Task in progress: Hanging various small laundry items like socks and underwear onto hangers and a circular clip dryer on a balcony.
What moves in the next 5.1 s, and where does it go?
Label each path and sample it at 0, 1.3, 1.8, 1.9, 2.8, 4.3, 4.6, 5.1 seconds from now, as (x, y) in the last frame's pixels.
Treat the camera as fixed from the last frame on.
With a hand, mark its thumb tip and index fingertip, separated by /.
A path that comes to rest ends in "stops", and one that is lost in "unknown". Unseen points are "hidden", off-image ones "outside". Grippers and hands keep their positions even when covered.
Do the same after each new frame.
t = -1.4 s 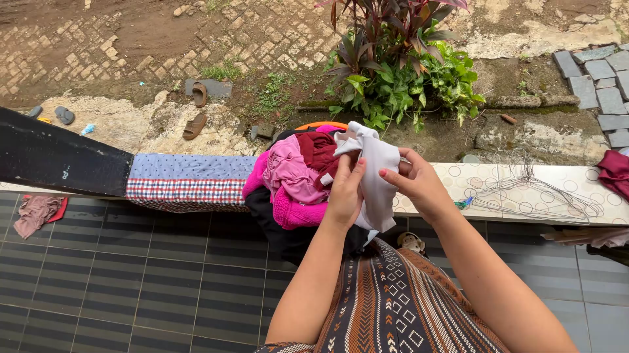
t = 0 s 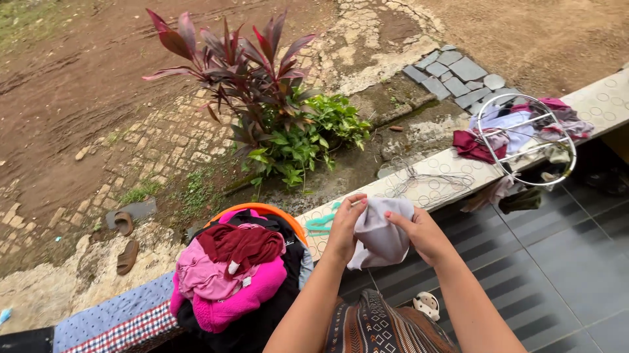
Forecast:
small white garment: (379, 233) (583, 209) (551, 174) (571, 171) (559, 194) (513, 195) (507, 186) (507, 186)
left hand: (365, 201)/(365, 196) (555, 186)/(545, 208) (529, 170)/(531, 193) (547, 160)/(538, 191) (557, 190)/(550, 191) (516, 191)/(514, 190) (509, 200)/(507, 201) (460, 221)/(457, 220)
right hand: (382, 214)/(379, 209) (574, 201)/(570, 186) (593, 159)/(591, 144) (602, 143)/(599, 128) (577, 189)/(572, 190) (516, 199)/(519, 193) (534, 191)/(530, 187) (476, 183)/(464, 180)

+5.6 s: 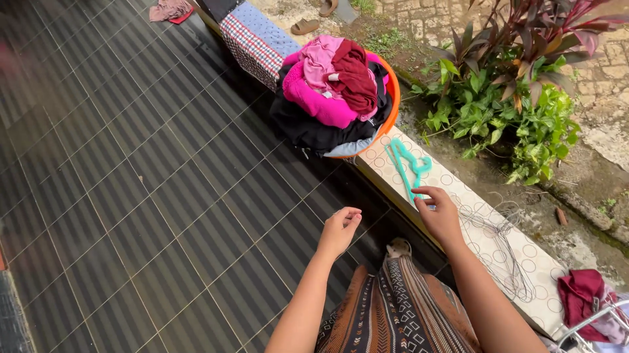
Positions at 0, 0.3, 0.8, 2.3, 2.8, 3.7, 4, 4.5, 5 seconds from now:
maroon garment: (355, 77) (355, 77) (352, 75) (465, 47) (407, 23) (441, 39) (442, 23) (430, 53) (466, 126)
left hand: (359, 216)/(360, 214) (353, 153)/(356, 151) (335, 103)/(337, 98) (336, 87)/(332, 66) (379, 15)/outside outside outside (411, 7)/outside (413, 128)/(420, 129)
right hand: (417, 199)/(413, 190) (396, 140)/(391, 134) (351, 89)/(352, 65) (544, 3)/outside (406, 0)/(406, 1) (576, 58)/(551, 76) (555, 20)/(519, 56) (418, 55)/(419, 61) (499, 105)/(488, 117)

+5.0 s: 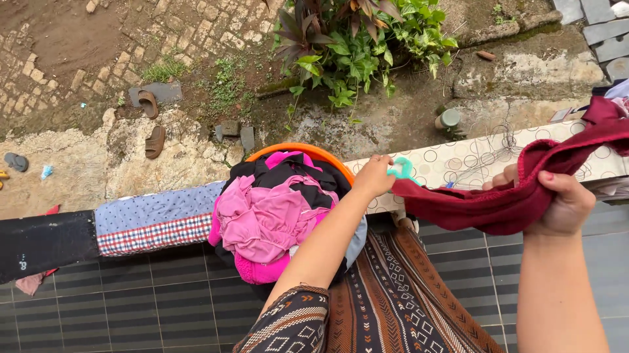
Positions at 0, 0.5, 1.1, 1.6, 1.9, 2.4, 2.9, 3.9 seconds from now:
maroon garment: (506, 196) (476, 155) (502, 161) (505, 167) (560, 174) (571, 53) (502, 66) (525, 83)
teal plastic hanger: (402, 172) (388, 179) (389, 180) (391, 176) (440, 159) outside (527, 36) (490, 148)
left hand: (391, 175)/(391, 165) (383, 187)/(390, 177) (378, 185)/(383, 183) (380, 184)/(387, 184) (411, 160)/(416, 167) (555, 81)/(559, 80) (482, 105)/(463, 47) (471, 158)/(466, 151)
right hand: (547, 176)/(536, 184) (500, 132)/(498, 138) (544, 138)/(533, 141) (539, 143)/(532, 147) (598, 152)/(573, 138) (544, 59)/(556, 45) (529, 97)/(507, 50) (596, 7)/(577, 16)

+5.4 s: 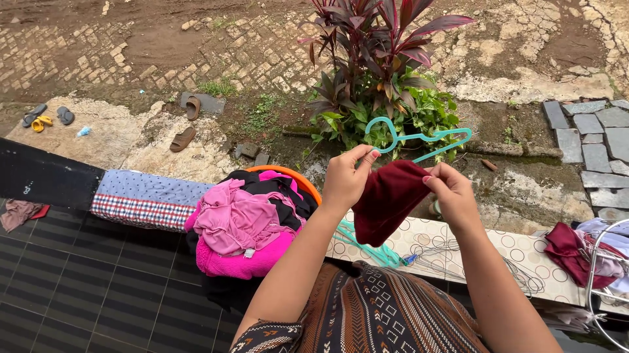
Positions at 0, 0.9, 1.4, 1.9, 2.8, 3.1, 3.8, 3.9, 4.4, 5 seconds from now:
maroon garment: (388, 199) (420, 176) (410, 205) (424, 186) (425, 184) (412, 194) (408, 193) (400, 193) (406, 195) (421, 170)
teal plastic hanger: (408, 140) (427, 163) (412, 162) (451, 156) (451, 156) (438, 164) (426, 168) (428, 167) (425, 169) (448, 133)
left hand: (376, 152)/(380, 158) (402, 163)/(402, 161) (356, 177)/(360, 174) (391, 170)/(390, 170) (403, 163)/(404, 179) (403, 175)/(408, 183) (401, 176)/(398, 179) (396, 162)/(394, 162) (385, 158)/(380, 153) (439, 220)/(431, 209)
right hand: (428, 179)/(432, 186) (435, 175)/(450, 158) (441, 180)/(443, 175) (467, 175)/(463, 185) (462, 179)/(463, 177) (452, 186)/(453, 182) (431, 193)/(432, 191) (431, 196)/(432, 194) (443, 186)/(437, 192) (458, 151)/(445, 161)

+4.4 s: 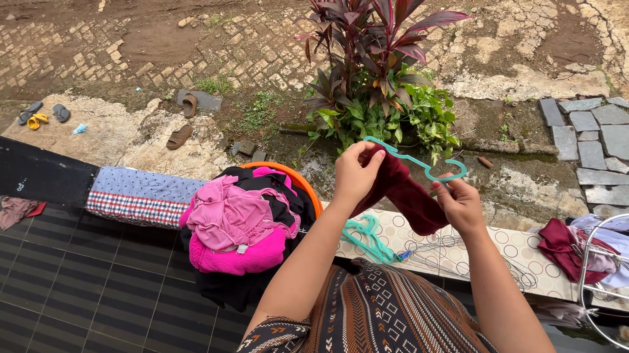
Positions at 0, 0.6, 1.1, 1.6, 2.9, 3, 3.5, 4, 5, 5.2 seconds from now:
maroon garment: (401, 191) (415, 166) (409, 168) (385, 151) (423, 190) (435, 201) outside outside outside outside
teal plastic hanger: (421, 165) (442, 128) (421, 146) (424, 143) (460, 195) (474, 214) outside outside outside outside
left hand: (380, 154)/(375, 149) (434, 217)/(427, 205) (442, 214)/(442, 198) (450, 207)/(438, 175) (455, 255)/(441, 241) (478, 274)/(464, 260) outside outside outside outside
right hand: (439, 183)/(433, 189) (454, 147)/(440, 157) (429, 161)/(422, 161) (432, 156)/(424, 149) (459, 281)/(468, 260) (466, 281)/(469, 264) outside outside outside outside

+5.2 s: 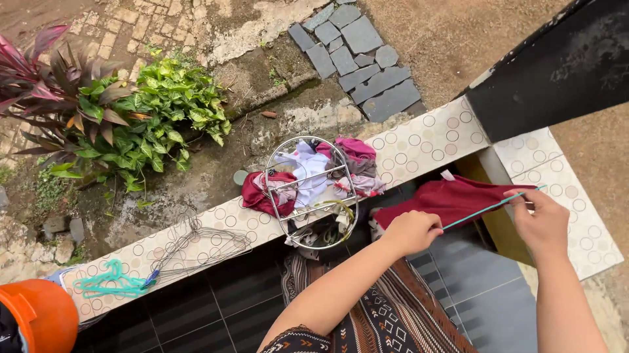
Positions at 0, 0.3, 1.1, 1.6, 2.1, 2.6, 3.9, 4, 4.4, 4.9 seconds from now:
maroon garment: (452, 201) (443, 192) (422, 144) (409, 149) (409, 149) hidden hidden hidden hidden hidden
teal plastic hanger: (491, 207) (447, 168) (404, 121) (412, 116) (412, 116) hidden hidden hidden hidden hidden
left hand: (439, 228)/(436, 230) (419, 172)/(416, 162) (390, 172)/(387, 167) (306, 224)/(301, 215) outside/(182, 350) outside outside outside outside outside
right hand: (519, 196)/(506, 193) (478, 139)/(475, 141) (434, 101)/(430, 83) (342, 201)/(331, 195) (223, 268)/(211, 267) (151, 324)/(145, 326) outside outside outside outside

